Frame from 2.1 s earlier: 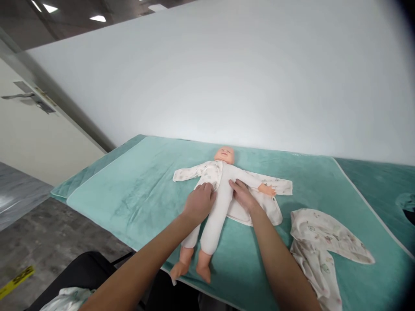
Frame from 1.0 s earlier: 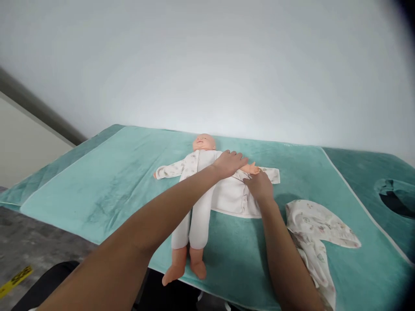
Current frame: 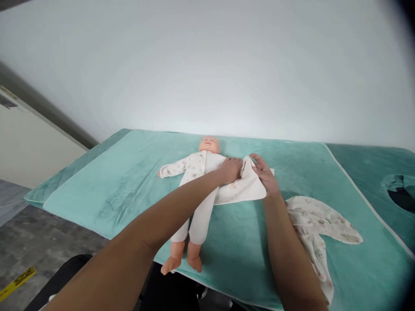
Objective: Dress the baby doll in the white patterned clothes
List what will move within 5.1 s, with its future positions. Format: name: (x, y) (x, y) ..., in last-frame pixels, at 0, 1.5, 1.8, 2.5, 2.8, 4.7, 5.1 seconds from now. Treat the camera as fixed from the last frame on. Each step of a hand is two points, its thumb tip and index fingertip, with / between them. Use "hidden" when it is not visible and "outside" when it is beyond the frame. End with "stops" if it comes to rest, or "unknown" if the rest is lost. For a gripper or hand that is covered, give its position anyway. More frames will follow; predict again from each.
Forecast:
baby doll: (203, 173) (198, 191) (202, 185) (200, 174) (199, 175) (205, 187) (205, 187)
white patterned baby shirt: (228, 179) (204, 178) (208, 172) (209, 166) (208, 167) (211, 171) (211, 171)
left hand: (242, 174)/(242, 170) (188, 165)/(189, 171) (196, 162)/(196, 166) (193, 160)/(195, 160) (180, 161)/(181, 161) (196, 194)/(194, 182) (193, 186)/(193, 183)
right hand: (251, 169)/(249, 156) (225, 174)/(227, 186) (226, 173)/(226, 170) (233, 168)/(236, 178) (235, 171)/(237, 179) unknown

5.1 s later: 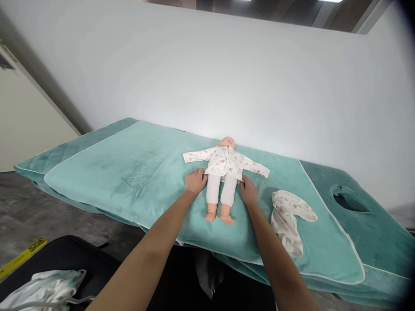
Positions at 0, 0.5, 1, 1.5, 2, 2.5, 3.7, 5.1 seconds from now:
white patterned baby pants: (289, 216) (289, 216) (289, 216) (289, 216) (286, 212) (246, 187) (207, 185) (218, 190)
left hand: (205, 174)/(204, 173) (206, 175)/(206, 172) (207, 179)/(206, 181) (207, 179)/(206, 180) (202, 183)/(201, 184) (211, 178)/(210, 176) (247, 138)/(226, 144) (229, 156)/(235, 158)
right hand: (243, 181)/(241, 177) (244, 186)/(242, 182) (247, 213)/(244, 206) (297, 219)/(294, 213) (284, 191)/(284, 193) (268, 174)/(264, 178) unknown

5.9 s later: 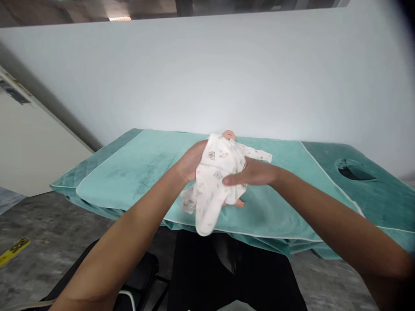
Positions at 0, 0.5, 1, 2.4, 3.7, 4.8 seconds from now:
white patterned baby pants: (216, 179) (226, 182) (218, 194) (227, 209) (228, 180) (220, 190)
left hand: (223, 143)/(228, 150) (219, 174)/(222, 166) (234, 170)/(233, 166) (236, 198)/(236, 195) (226, 159)/(221, 161) (218, 177)/(221, 168)

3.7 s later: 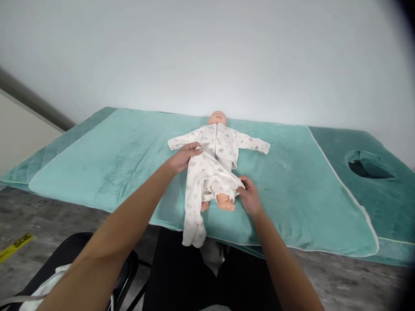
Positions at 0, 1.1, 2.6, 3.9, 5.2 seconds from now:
white patterned baby pants: (206, 181) (196, 194) (188, 197) (190, 195) (195, 192)
left hand: (204, 155)/(198, 156) (193, 179)/(200, 165) (187, 173)/(190, 171) (186, 173)/(188, 171) (189, 182)/(198, 176)
right hand: (235, 188)/(235, 182) (197, 167)/(204, 167) (186, 184)/(185, 175) (192, 176)/(191, 173) (195, 175)/(196, 168)

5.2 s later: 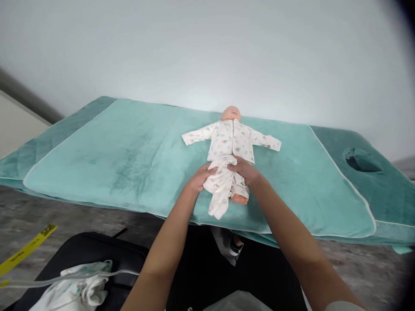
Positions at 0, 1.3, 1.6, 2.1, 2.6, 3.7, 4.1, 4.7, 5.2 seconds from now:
white patterned baby pants: (224, 183) (221, 184) (222, 181) (222, 182) (223, 181) (224, 181) (228, 182) (226, 200) (227, 203)
left hand: (220, 173)/(223, 169) (216, 169)/(215, 164) (215, 167)/(217, 163) (213, 170)/(211, 167) (217, 169)/(213, 166) (216, 173)/(216, 162) (220, 172)/(220, 164) (229, 208)/(227, 194) (233, 208)/(228, 196)
right hand: (226, 166)/(223, 160) (216, 179)/(209, 164) (219, 171)/(215, 163) (213, 182)/(207, 168) (223, 172)/(214, 165) (220, 176)/(213, 164) (224, 176)/(219, 164) (231, 194)/(231, 188) (231, 196)/(231, 192)

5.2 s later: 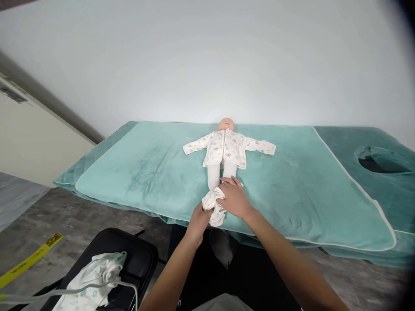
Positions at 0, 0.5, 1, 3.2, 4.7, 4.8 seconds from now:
white patterned baby pants: (217, 205) (217, 199) (215, 200) (223, 190) stops
left hand: (218, 208)/(216, 198) (215, 203)/(211, 197) (208, 203)/(210, 193) (187, 151)/(191, 158) (215, 190)/(218, 189) (214, 185)/(214, 187)
right hand: (219, 198)/(219, 195) (219, 196)/(219, 191) (217, 196)/(217, 190) (258, 147)/(257, 153) (235, 168)/(236, 168) (235, 168)/(235, 164)

